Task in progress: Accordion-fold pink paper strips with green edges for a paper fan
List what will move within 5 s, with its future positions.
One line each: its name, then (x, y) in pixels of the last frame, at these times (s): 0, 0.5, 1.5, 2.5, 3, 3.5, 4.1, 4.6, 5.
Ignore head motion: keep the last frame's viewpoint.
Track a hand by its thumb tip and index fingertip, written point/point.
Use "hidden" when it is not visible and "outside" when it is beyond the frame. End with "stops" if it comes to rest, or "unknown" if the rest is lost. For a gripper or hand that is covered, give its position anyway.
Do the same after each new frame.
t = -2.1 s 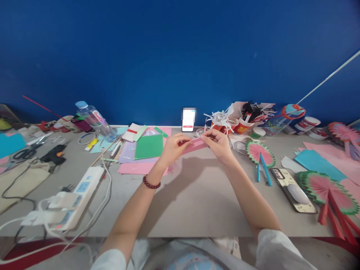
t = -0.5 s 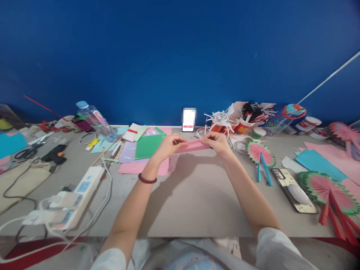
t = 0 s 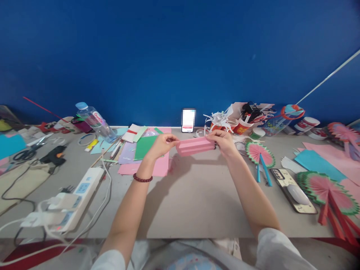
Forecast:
pink pleated paper with green edge: (195, 146) (189, 143) (188, 146) (189, 153) (187, 154) (187, 152) (188, 151) (188, 152) (190, 144)
left hand: (179, 142)/(179, 143) (188, 144)/(191, 143) (190, 141)/(192, 139) (190, 143)/(195, 142) (193, 145)/(196, 143) (193, 144)/(195, 143) (191, 144)/(197, 141) (192, 142)/(195, 141) (196, 145)/(196, 139)
right hand: (205, 136)/(208, 138) (195, 141)/(195, 142) (196, 140)/(192, 142) (196, 142)/(195, 142) (197, 144)/(195, 143) (196, 143)/(195, 142) (197, 140)/(196, 142) stops

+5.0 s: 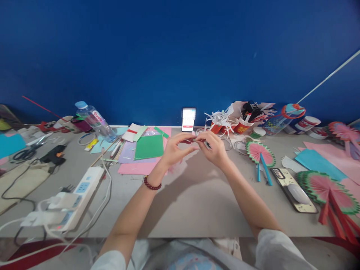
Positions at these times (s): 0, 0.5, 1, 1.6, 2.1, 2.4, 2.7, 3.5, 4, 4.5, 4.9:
pink pleated paper with green edge: (190, 143) (191, 149) (192, 153) (192, 153) (192, 151) (192, 153) (193, 151) (190, 150) (189, 151) (188, 149) (188, 152)
left hand: (197, 144)/(197, 138) (190, 140)/(195, 138) (193, 141)/(195, 139) (191, 141)/(194, 141) (187, 139)/(190, 139) (188, 139)/(191, 139) (192, 144)/(193, 142) (189, 141)/(189, 141) (189, 144)/(190, 146) (186, 142)/(185, 145) (186, 145)/(186, 147)
right hand: (199, 141)/(196, 142) (195, 143)/(196, 137) (195, 142)/(195, 141) (195, 142)/(195, 144) (195, 144)/(194, 144) (195, 143)/(194, 144) (196, 143)/(194, 146) (195, 143)/(193, 144) (193, 144)/(190, 147) stops

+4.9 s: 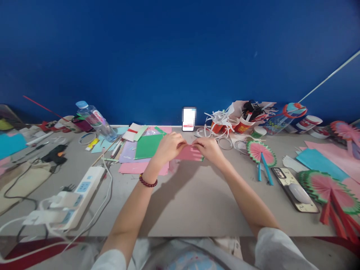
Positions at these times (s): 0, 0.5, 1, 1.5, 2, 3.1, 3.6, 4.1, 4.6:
left hand: (187, 145)/(187, 147) (182, 141)/(184, 146) (185, 142)/(185, 144) (186, 141)/(187, 144) (190, 143)/(191, 143) (190, 140)/(193, 142) (190, 141)/(192, 143) (191, 141)/(193, 142) (191, 141)/(194, 140)
right hand: (194, 145)/(191, 148) (194, 145)/(192, 146) (195, 143)/(192, 146) (196, 144)/(193, 143) (196, 142)/(192, 144) (193, 144)/(189, 140) (193, 143)/(192, 143) (194, 143)/(192, 142) (196, 141)/(195, 139)

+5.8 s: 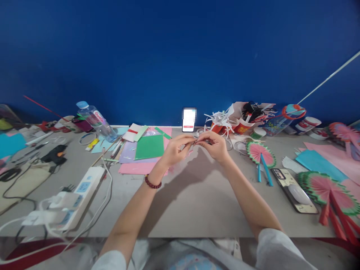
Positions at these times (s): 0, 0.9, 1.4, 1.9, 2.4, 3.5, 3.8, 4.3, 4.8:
left hand: (193, 143)/(198, 142) (192, 141)/(191, 140) (191, 140)/(191, 140) (194, 143)/(193, 141) (187, 138)/(186, 138) (183, 137)/(180, 137) (183, 137)/(181, 137) (186, 143)/(186, 142) (188, 141)/(187, 144)
right hand: (197, 142)/(197, 142) (193, 145)/(193, 144) (194, 144)/(193, 143) (196, 144)/(195, 146) (194, 146)/(193, 145) (192, 146)/(191, 146) (193, 146)/(191, 146) (195, 143)/(192, 146) (194, 145)/(191, 144)

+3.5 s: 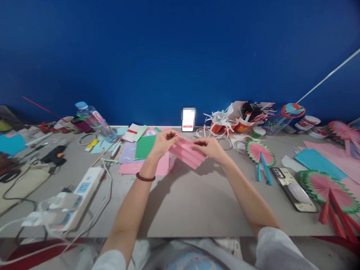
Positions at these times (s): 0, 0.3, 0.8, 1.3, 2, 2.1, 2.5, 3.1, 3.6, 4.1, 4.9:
pink pleated paper with green edge: (187, 151) (188, 149) (189, 145) (189, 146) (190, 146) (189, 146) (187, 146) (188, 144) (187, 144) (188, 149) (190, 146)
left hand: (183, 137)/(180, 137) (182, 137)/(180, 137) (186, 142)/(185, 142) (187, 140)/(186, 144) (189, 142)/(189, 143) (188, 142)/(189, 144) (185, 139)/(184, 142) (189, 142)/(188, 142) (186, 140)/(185, 142) (188, 143)/(188, 145) (192, 141)/(193, 140)

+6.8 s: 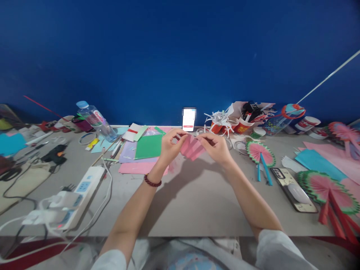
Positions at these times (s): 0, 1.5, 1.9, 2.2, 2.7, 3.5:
left hand: (187, 136)/(188, 135) (194, 142)/(196, 142) stops
right hand: (199, 138)/(195, 139) (195, 143)/(197, 141) (196, 142)/(196, 142) (196, 143)/(196, 142) (197, 142)/(197, 142) (195, 146)/(196, 140)

